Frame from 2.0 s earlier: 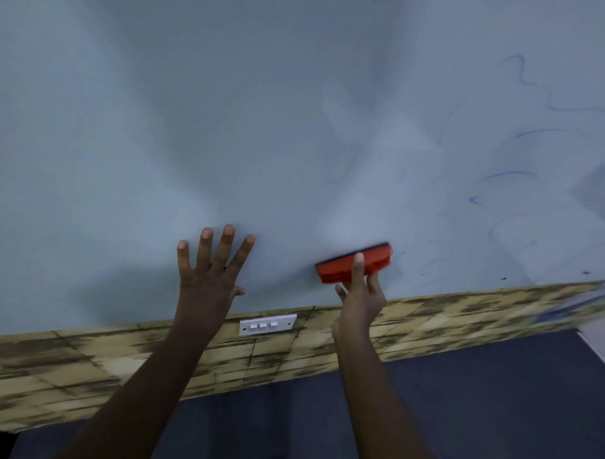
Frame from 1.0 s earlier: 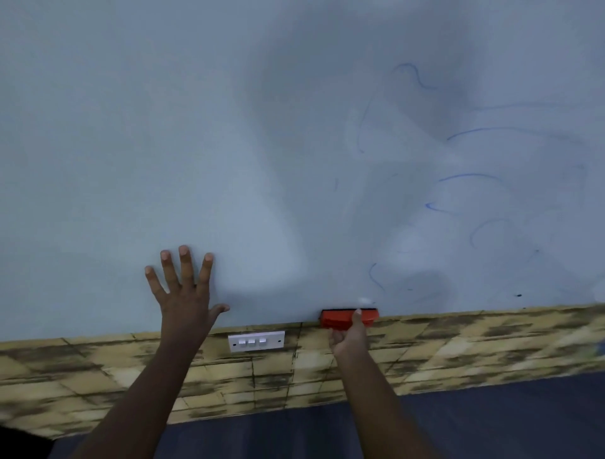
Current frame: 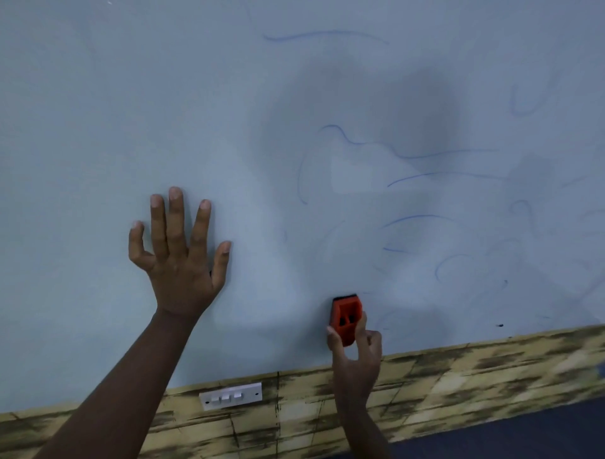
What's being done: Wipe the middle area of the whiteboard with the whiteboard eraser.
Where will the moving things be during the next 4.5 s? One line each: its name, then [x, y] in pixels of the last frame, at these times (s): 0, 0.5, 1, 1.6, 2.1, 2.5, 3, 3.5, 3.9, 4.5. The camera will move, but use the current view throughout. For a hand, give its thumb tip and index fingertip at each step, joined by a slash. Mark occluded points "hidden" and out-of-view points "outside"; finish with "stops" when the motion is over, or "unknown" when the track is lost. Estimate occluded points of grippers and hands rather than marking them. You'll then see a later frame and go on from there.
red whiteboard eraser: [346, 320] [277, 298] [397, 255] [260, 268] [426, 177] [230, 203] [417, 151] [235, 122] outside [356, 21]
left hand: [218, 237]/[191, 198] [220, 241]/[192, 205] [220, 251]/[196, 216] [218, 258]/[198, 222] [216, 266]/[200, 235] [182, 207]/[154, 178] [153, 144]/[98, 72] [155, 101]/[90, 10] [153, 103]/[96, 17] [152, 110]/[98, 30]
right hand: [338, 323]/[368, 307] [266, 312]/[293, 278] [398, 255]/[426, 245] [251, 277]/[276, 232] [430, 167]/[458, 159] [215, 225]/[245, 169] [403, 143]/[450, 117] [211, 146]/[255, 84] outside [333, 50]/outside

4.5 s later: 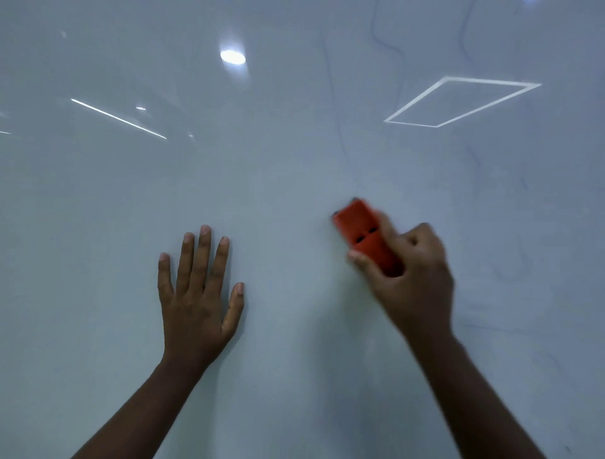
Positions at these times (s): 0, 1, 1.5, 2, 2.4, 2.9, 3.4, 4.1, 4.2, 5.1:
red whiteboard eraser: [369, 238] [433, 121] [283, 177] [362, 61] [296, 90] [330, 32] outside outside outside outside
left hand: [233, 280]/[215, 239] [224, 104]/[198, 44] [224, 106]/[198, 44] [224, 107]/[198, 46] [218, 110]/[200, 50] [219, 105]/[204, 52] outside outside outside [353, 69]/[335, 9]
right hand: [355, 254]/[381, 210] [425, 128]/[466, 94] [283, 177]/[291, 133] [354, 73]/[385, 19] [300, 109]/[305, 50] [322, 74]/[331, 5] outside outside outside [409, 15]/outside

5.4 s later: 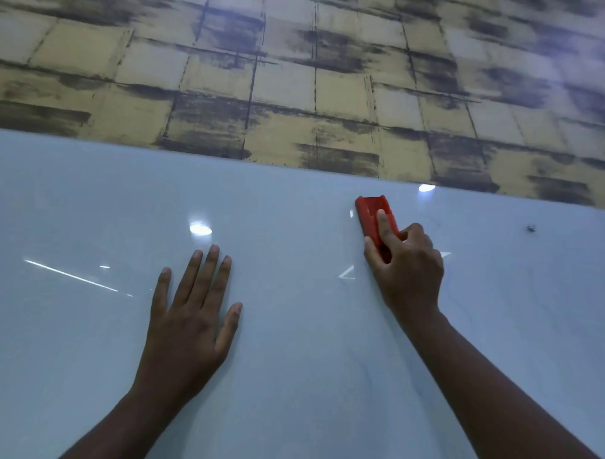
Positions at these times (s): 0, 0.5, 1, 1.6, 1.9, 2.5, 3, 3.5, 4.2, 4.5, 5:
red whiteboard eraser: [379, 227] [309, 263] [366, 285] [315, 419] [343, 403] [386, 446] outside outside outside outside outside
left hand: [230, 304]/[218, 258] [229, 314]/[216, 266] [216, 353]/[201, 304] [219, 391]/[198, 340] [220, 437]/[195, 384] outside/[192, 421] outside outside outside outside outside
right hand: [375, 237]/[390, 211] [299, 285]/[309, 252] [363, 305]/[385, 256] outside/[324, 393] [366, 437]/[364, 372] outside/[394, 434] outside outside outside outside outside

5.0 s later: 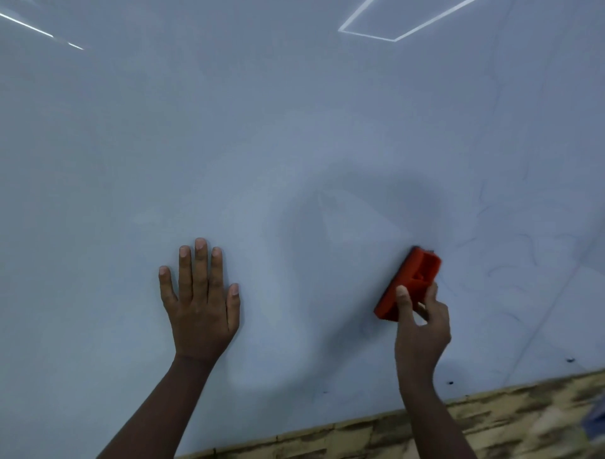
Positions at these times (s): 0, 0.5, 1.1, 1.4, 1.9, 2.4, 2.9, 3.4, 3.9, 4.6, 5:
red whiteboard eraser: [408, 284] [370, 317] [322, 401] [324, 402] [299, 401] [302, 395] [137, 368] [135, 368] [134, 335] [171, 349] [296, 351]
left hand: [227, 281]/[204, 248] [232, 294]/[210, 263] [237, 310]/[217, 281] [241, 319]/[220, 290] [251, 351]/[227, 321] [200, 392]/[197, 359] [95, 391]/[82, 359] [97, 390]/[80, 356] [107, 392]/[80, 357] [109, 383]/[96, 351] [122, 383]/[113, 349]
right hand: [406, 289]/[429, 278] [374, 311]/[376, 308] [326, 399]/[319, 405] [325, 399]/[322, 403] [298, 404]/[294, 408] [306, 386]/[305, 389] [139, 381]/[162, 339] [130, 388]/[150, 346] [126, 354]/[161, 310] [166, 367]/[184, 323] [293, 351]/[308, 347]

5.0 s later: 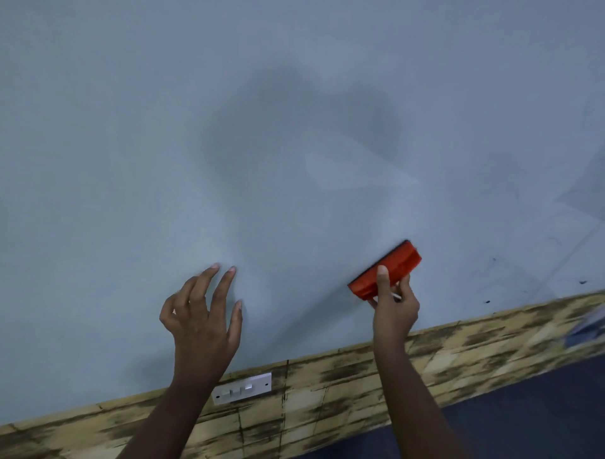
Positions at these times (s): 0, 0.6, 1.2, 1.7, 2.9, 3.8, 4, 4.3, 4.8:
red whiteboard eraser: [385, 270] [402, 288] [406, 313] [309, 350] [190, 383] [271, 312] [227, 324] [119, 363] outside
left hand: [232, 300]/[221, 270] [294, 300]/[285, 261] [295, 310]/[285, 272] [205, 331]/[200, 300] outside/[114, 425] [206, 378]/[182, 339] [146, 404]/[108, 369] outside outside
right hand: [386, 268]/[393, 267] [405, 284]/[400, 287] [415, 309]/[403, 315] [318, 356]/[307, 335] [204, 383]/[175, 372] [278, 320]/[282, 286] [235, 333]/[231, 302] [117, 374]/[108, 345] outside

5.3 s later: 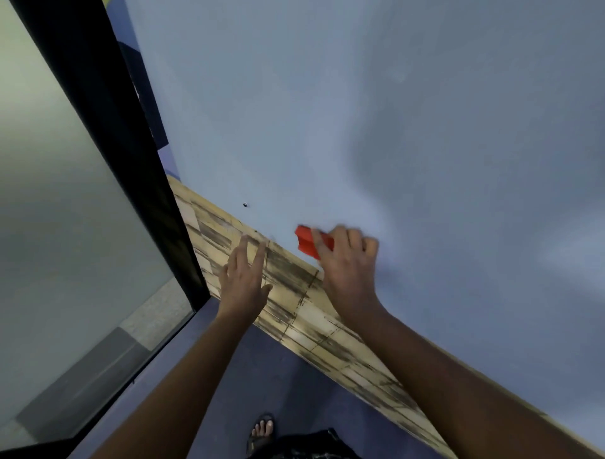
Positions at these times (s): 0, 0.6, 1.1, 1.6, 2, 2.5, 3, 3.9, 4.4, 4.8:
red whiteboard eraser: [326, 245] [269, 204] [222, 185] [246, 189] [305, 199] [363, 261] [598, 308] outside outside outside
left hand: [270, 286]/[259, 240] [249, 271]/[227, 228] [219, 267]/[193, 222] [226, 244]/[203, 198] [240, 247]/[221, 200] [327, 237]/[323, 182] [466, 269]/[487, 214] [592, 404]/outside outside outside
right hand: [335, 257]/[321, 225] [279, 210]/[263, 191] [226, 201]/[213, 181] [253, 207]/[234, 178] [311, 211]/[305, 176] [372, 271]/[358, 246] [591, 328]/outside outside outside outside

